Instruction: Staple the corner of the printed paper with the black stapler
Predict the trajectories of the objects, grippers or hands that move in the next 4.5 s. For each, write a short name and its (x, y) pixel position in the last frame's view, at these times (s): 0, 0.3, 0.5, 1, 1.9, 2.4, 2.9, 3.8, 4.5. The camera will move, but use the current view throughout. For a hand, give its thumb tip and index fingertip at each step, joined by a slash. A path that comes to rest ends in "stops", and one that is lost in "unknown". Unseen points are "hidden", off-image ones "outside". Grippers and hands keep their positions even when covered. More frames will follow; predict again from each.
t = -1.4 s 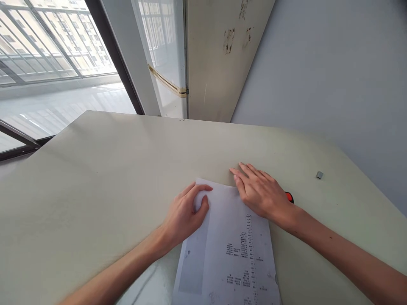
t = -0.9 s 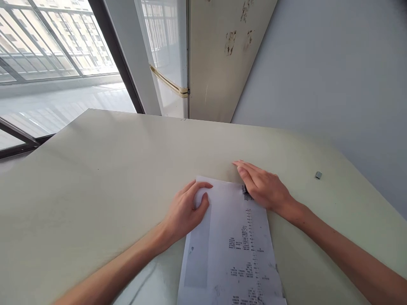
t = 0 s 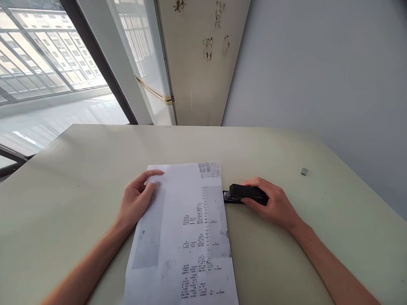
printed white paper: (183, 233) (182, 234) (185, 239) (197, 242) (199, 243) (209, 243) (204, 247) (262, 197) (269, 195)
black stapler with orange button: (247, 195) (248, 195) (250, 194) (257, 193) (257, 193) hidden hidden (201, 187) (196, 185)
left hand: (156, 188)/(161, 178) (155, 189)/(160, 180) (160, 191)/(163, 183) (168, 194)/(172, 188) (172, 195)/(178, 188) (188, 201)/(188, 181) (189, 208)/(194, 192) (184, 192)/(187, 183) (181, 189)/(182, 181)
right hand: (244, 197)/(243, 191) (243, 198)/(243, 191) (251, 196)/(247, 187) (262, 212)/(245, 202) (242, 200)/(245, 209) (244, 189)/(250, 203) (237, 192)/(242, 206) (254, 181)/(251, 171) (250, 184)/(246, 170)

